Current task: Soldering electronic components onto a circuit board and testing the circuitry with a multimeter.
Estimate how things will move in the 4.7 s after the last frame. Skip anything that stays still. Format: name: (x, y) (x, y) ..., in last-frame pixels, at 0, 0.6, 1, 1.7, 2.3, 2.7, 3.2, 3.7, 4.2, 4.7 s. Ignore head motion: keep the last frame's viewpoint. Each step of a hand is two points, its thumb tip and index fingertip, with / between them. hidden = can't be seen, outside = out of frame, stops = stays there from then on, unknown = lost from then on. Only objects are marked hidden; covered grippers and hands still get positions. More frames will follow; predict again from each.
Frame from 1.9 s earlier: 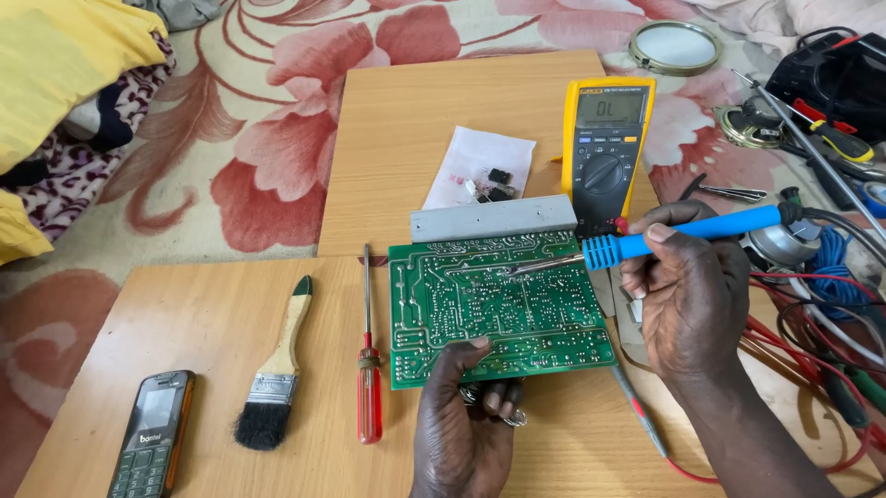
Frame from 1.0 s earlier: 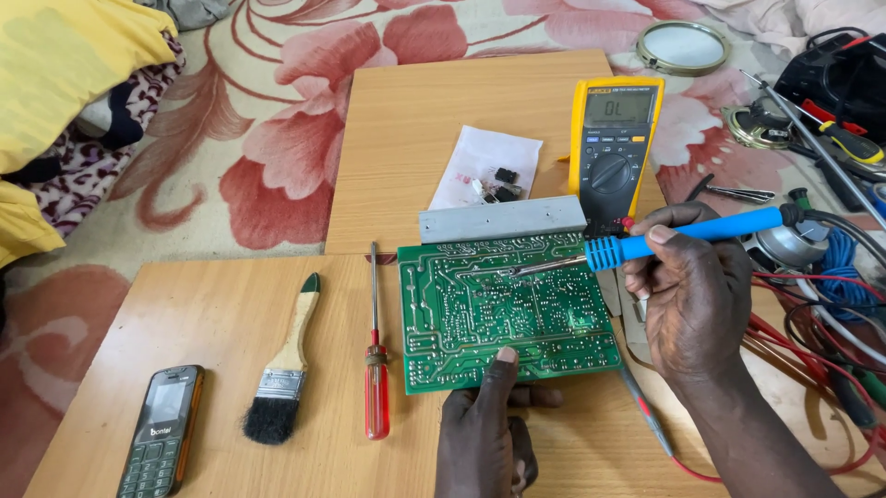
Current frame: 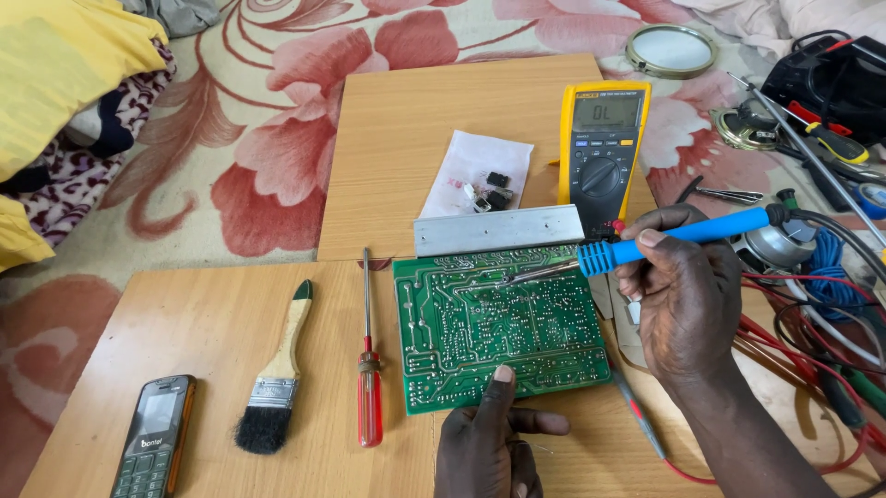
blue soldering iron: (645, 246) (647, 246) (648, 244) (629, 251) (611, 252) (609, 252) (606, 252) (609, 250) (615, 247) (620, 245)
left hand: (502, 362)/(543, 434) (502, 362)/(540, 431) (502, 361)/(529, 428) (507, 363)/(538, 433) (481, 360)/(478, 321) (472, 351)/(483, 315) (465, 350)/(482, 309) (453, 374)/(479, 310) (463, 296)/(458, 300) (466, 287)/(460, 305)
right hand: (649, 239)/(634, 241) (651, 236)/(639, 240) (654, 234)/(641, 240) (639, 240)/(618, 241) (623, 240)/(607, 240) (625, 242)/(605, 243) (619, 240)/(602, 243) (623, 240)/(606, 239) (631, 238)/(614, 235) (636, 234)/(613, 235)

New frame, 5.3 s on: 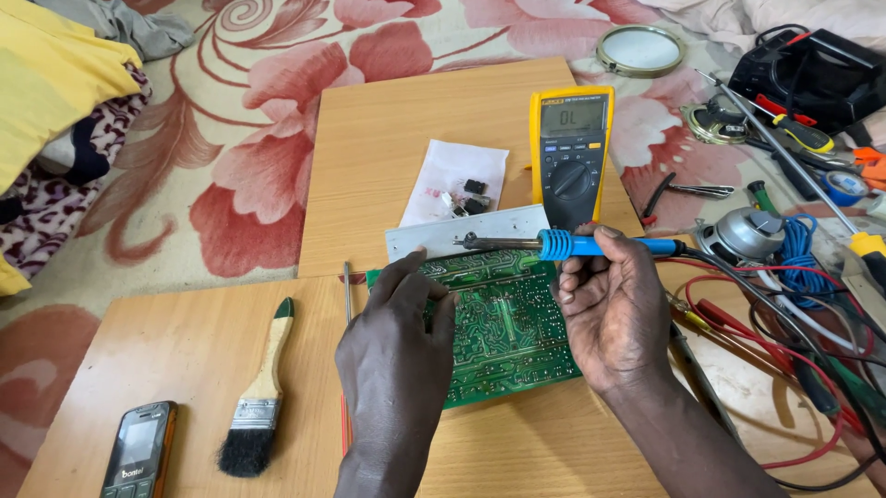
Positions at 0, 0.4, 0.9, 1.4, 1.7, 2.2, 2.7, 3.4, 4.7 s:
blue soldering iron: (591, 245) (590, 246) (590, 246) (588, 245) (589, 244) (589, 243) (619, 233) (788, 208) (792, 223)
left hand: (450, 298)/(443, 304) (444, 295)/(442, 301) (444, 295)/(444, 299) (444, 293)/(443, 300) (399, 270)/(398, 273) (371, 275)/(368, 281) (373, 278)/(371, 278) (370, 280)/(367, 275) (365, 275)/(380, 276)
right hand: (605, 235)/(585, 235) (604, 233)/(585, 234) (603, 234)/(583, 233) (603, 233)/(581, 235) (603, 233)/(582, 234) (603, 232)/(582, 233) (638, 223)/(618, 228) (823, 203)/(791, 213) (836, 227)/(808, 219)

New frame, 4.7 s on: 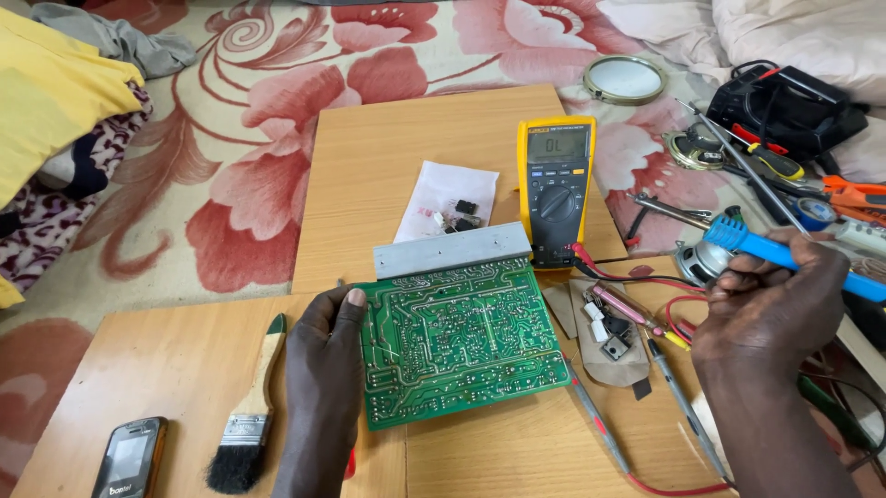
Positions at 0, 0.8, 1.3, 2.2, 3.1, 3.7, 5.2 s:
blue soldering iron: (761, 248) (792, 252) (809, 262) (746, 260) (735, 282) (727, 298) (769, 289)
left hand: (357, 292)/(372, 294) (356, 284)/(374, 303) (359, 284)/(367, 302) (350, 275)/(354, 285) (367, 278)/(376, 292) (338, 270)/(345, 285) (466, 302)/(482, 295)
right hand: (801, 252)/(776, 245) (831, 249)/(792, 245) (849, 267)/(821, 273) (802, 270)/(743, 259) (795, 293)/(738, 272) (781, 296)/(736, 296) (794, 278)/(753, 289)

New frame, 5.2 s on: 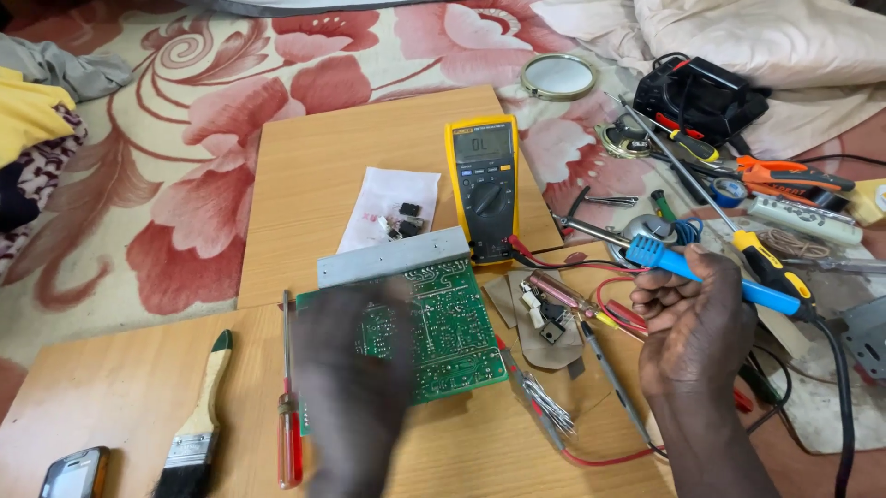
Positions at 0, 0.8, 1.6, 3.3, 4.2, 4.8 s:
blue soldering iron: (678, 264) (691, 259) (580, 250) (582, 324) (585, 333) (587, 336)
gray metal magnetron: (867, 339) (867, 339) (867, 339) outside outside outside
left hand: (393, 301)/(405, 292) (321, 294)/(301, 301) (570, 317)/(560, 298) (608, 346)/(624, 371) (610, 355)/(627, 380) (613, 358)/(629, 380)
right hand: (697, 253)/(664, 265) (732, 260)/(685, 261) (629, 268)/(588, 281) outside outside outside

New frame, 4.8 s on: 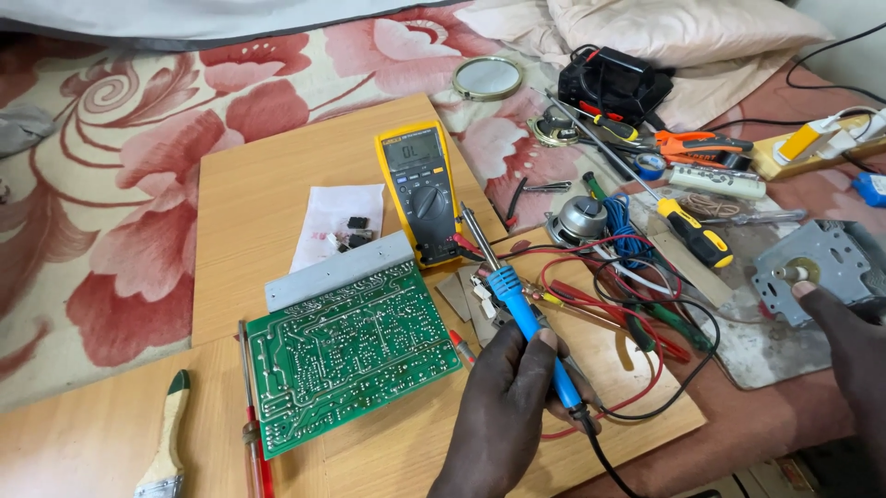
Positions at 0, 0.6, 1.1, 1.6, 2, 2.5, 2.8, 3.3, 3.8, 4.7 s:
blue soldering iron: (523, 315) (531, 319) (597, 332) (749, 353) (657, 347) (572, 323) (566, 323) (561, 326) (552, 331) (549, 330)
small round silver speaker: (579, 221) (579, 221) (579, 221) (579, 221) (579, 221) (578, 216) (573, 213) (568, 131) (536, 139) (529, 141)
gray metal magnetron: (814, 271) (816, 273) (846, 257) (846, 257) (846, 257) (846, 257) (846, 257) (846, 257) hidden hidden
left hand: (547, 331)/(566, 350) (555, 333)/(570, 355) (630, 356)/(628, 380) (690, 434)/(692, 408) (686, 417)/(693, 394) (612, 364)/(620, 373) (607, 365)/(614, 371) (602, 366)/(613, 374) (603, 370)/(605, 376) (601, 375)/(603, 378)
right hand: (796, 278)/(821, 264) (789, 290)/(822, 262) (717, 350)/(712, 337) (734, 348)/(709, 337) (650, 340)/(615, 348) (584, 225)/(598, 178) (565, 228)/(574, 194) (575, 156)/(564, 110) (556, 144)/(520, 119) (531, 139)/(534, 131)

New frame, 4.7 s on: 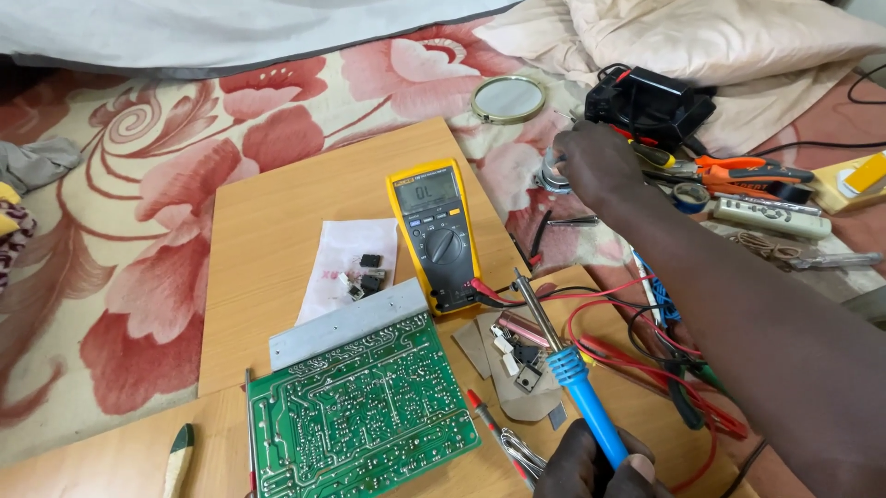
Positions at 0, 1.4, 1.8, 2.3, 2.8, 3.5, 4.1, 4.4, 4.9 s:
gray metal magnetron: hidden hidden outside outside (808, 304) (561, 228) (632, 232) (844, 282) outside
left hand: (647, 462)/(650, 463) (636, 451)/(649, 464) (639, 448)/(651, 465) (640, 450)/(650, 464) (639, 449)/(653, 468) (628, 450)/(638, 457) (630, 451)/(638, 458) (628, 450)/(639, 465) (640, 454)/(652, 470)
right hand: (560, 168)/(563, 160) (667, 212)/(670, 208) (855, 315)/(867, 315) (883, 310)/(884, 299) unknown

